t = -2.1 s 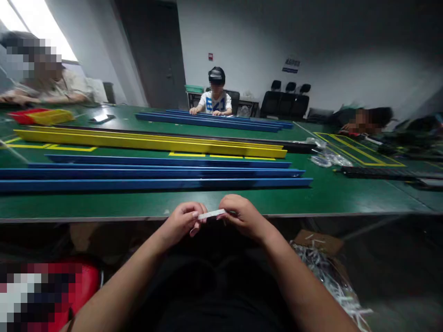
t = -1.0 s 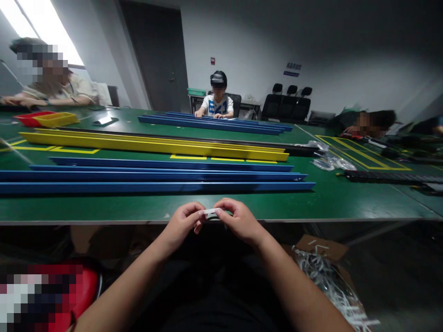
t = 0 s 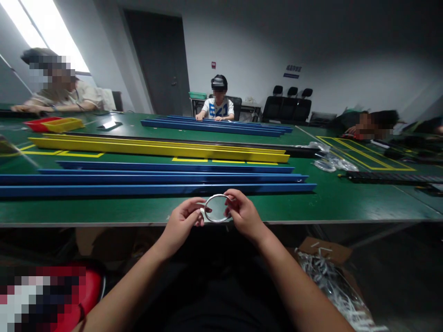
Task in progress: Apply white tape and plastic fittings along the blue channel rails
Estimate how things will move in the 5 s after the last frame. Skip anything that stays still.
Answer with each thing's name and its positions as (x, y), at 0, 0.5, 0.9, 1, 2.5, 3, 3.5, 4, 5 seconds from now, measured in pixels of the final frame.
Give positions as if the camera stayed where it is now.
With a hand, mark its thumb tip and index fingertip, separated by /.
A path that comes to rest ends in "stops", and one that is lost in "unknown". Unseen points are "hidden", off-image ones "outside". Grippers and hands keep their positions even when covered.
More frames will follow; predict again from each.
white tape roll: (217, 208) (223, 207) (226, 180) (223, 178) (265, 188) (218, 190) (255, 191) (246, 191) (270, 187)
long blue channel rail: (153, 185) (153, 185) (153, 185) (127, 192) (194, 203) (197, 205) (233, 204) (238, 206) (276, 204)
left hand: (203, 212)/(207, 204) (201, 210)/(202, 206) (183, 192)/(181, 182) (178, 191)/(175, 179) (225, 208)/(220, 187) (190, 203)/(182, 185) (227, 205)/(216, 187) (203, 205)/(198, 186) (233, 207)/(232, 189)
right hand: (228, 204)/(223, 196) (232, 205)/(222, 203) (229, 191)/(231, 181) (224, 192)/(230, 180) (265, 195)/(271, 192) (221, 190)/(228, 191) (258, 188)/(262, 194) (249, 189)/(253, 193) (273, 186)/(275, 191)

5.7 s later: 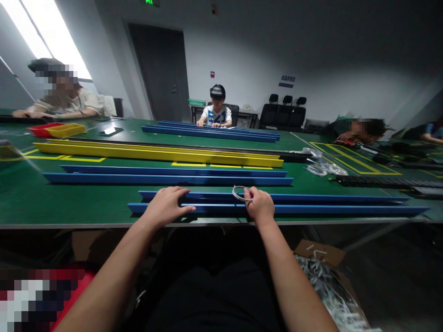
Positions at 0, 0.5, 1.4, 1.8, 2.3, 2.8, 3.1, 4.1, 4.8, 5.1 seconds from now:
white tape roll: (242, 194) (272, 190) (243, 196) (249, 195) (241, 202) (233, 198) (234, 198) (226, 200) hidden hidden
long blue channel rail: (272, 206) (310, 206) (309, 206) (323, 206) (312, 205) stops
left hand: (195, 207)/(191, 191) (231, 209)/(224, 193) (211, 208)/(203, 192) (218, 208)/(209, 193) (225, 211)/(226, 195) (219, 201)/(219, 197) (221, 203)/(220, 200) (187, 197)/(181, 200) stops
right hand: (247, 191)/(249, 198) (277, 186)/(278, 194) (246, 190)/(250, 199) (253, 188)/(255, 197) (248, 187)/(237, 197) (238, 190)/(233, 201) (242, 189)/(237, 200) (217, 197)/(212, 198) (222, 202)/(216, 202) (221, 202)/(218, 203)

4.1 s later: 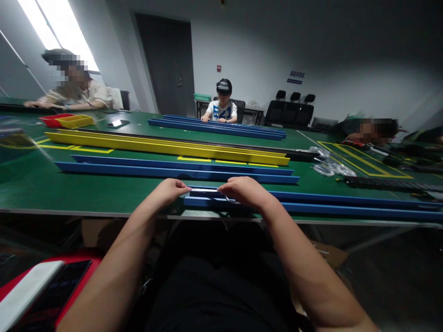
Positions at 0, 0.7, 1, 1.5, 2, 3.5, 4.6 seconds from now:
left hand: (193, 191)/(186, 194) (190, 193)/(186, 196) (190, 193)/(187, 195) (190, 192)/(187, 195) (190, 193)/(187, 195) (192, 194)/(193, 193) (210, 194)/(209, 191)
right hand: (224, 192)/(218, 192) (227, 197)/(222, 197) (227, 197)/(223, 198) (226, 197)/(225, 200) (227, 197)/(225, 199) (226, 196)/(225, 198) (227, 197)/(223, 196)

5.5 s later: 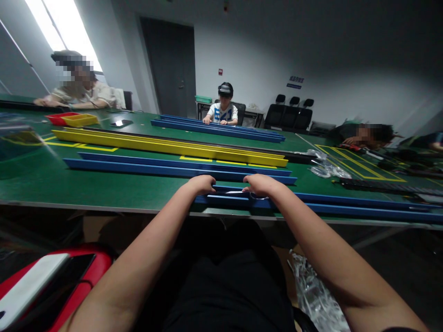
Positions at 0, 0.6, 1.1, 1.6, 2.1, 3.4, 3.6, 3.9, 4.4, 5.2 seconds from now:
white tape roll: (256, 194) hidden hidden (267, 194) (268, 195) (239, 194) (234, 194) (236, 195) (246, 195) hidden
long blue channel rail: (319, 205) (319, 205) (319, 205) (319, 205) (319, 205) (299, 203) (287, 202) (278, 201) stops
left hand: (215, 192)/(215, 188) (215, 192)/(213, 188) (217, 192)/(214, 189) (221, 192)/(219, 189) (232, 194)/(232, 190) (219, 194)/(217, 191) (208, 193)/(204, 191) (201, 192)/(196, 190) stops
right hand: (243, 192)/(244, 184) (246, 196)/(249, 191) (252, 190)/(248, 190) (251, 190)/(248, 191) (249, 190)/(249, 191) (237, 193)/(238, 191) (231, 193)/(232, 190) (234, 193)/(232, 187) (241, 198)/(248, 190) (247, 194)/(244, 189)

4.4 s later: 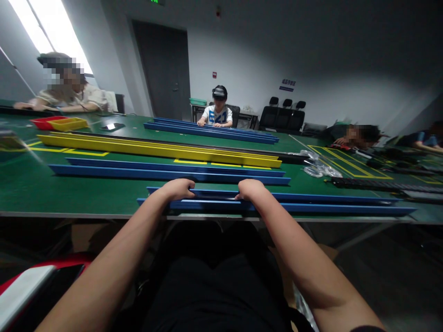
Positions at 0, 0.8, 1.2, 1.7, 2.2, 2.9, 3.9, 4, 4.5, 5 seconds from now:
white tape roll: (240, 197) hidden hidden hidden hidden hidden (243, 195) (245, 195) (251, 197) (246, 194)
long blue channel rail: (271, 202) (271, 202) (271, 202) (271, 202) (271, 202) (271, 202) (271, 202) (270, 203) (247, 203) (237, 202)
left hand: (195, 196)/(191, 193) (195, 196)/(192, 194) (198, 196)/(196, 195) (200, 196)/(198, 194) (207, 196)/(203, 194) (224, 197)/(221, 194) (228, 198)/(223, 195) (227, 198)/(222, 195) (203, 197)/(200, 195) (195, 197)/(191, 194)
right hand: (235, 200)/(242, 192) (241, 196)/(238, 191) (241, 195)/(238, 191) (241, 196)/(238, 191) (242, 195)/(238, 192) (240, 195)/(237, 191) (239, 199)/(243, 195) (239, 199)/(245, 195) (239, 192)/(241, 194) (235, 193)/(236, 192)

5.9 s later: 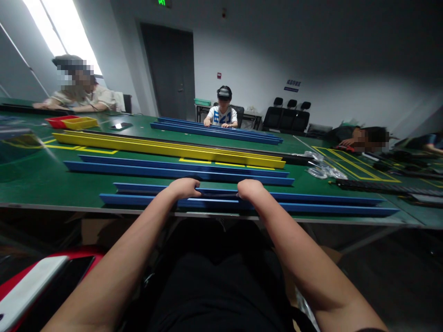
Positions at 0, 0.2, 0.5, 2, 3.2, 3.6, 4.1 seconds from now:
left hand: (200, 194)/(196, 192) (200, 194)/(197, 192) (200, 194)/(197, 192) (219, 196)/(219, 192) (220, 196)/(220, 191) (224, 197)/(224, 192) (231, 197)/(230, 194)

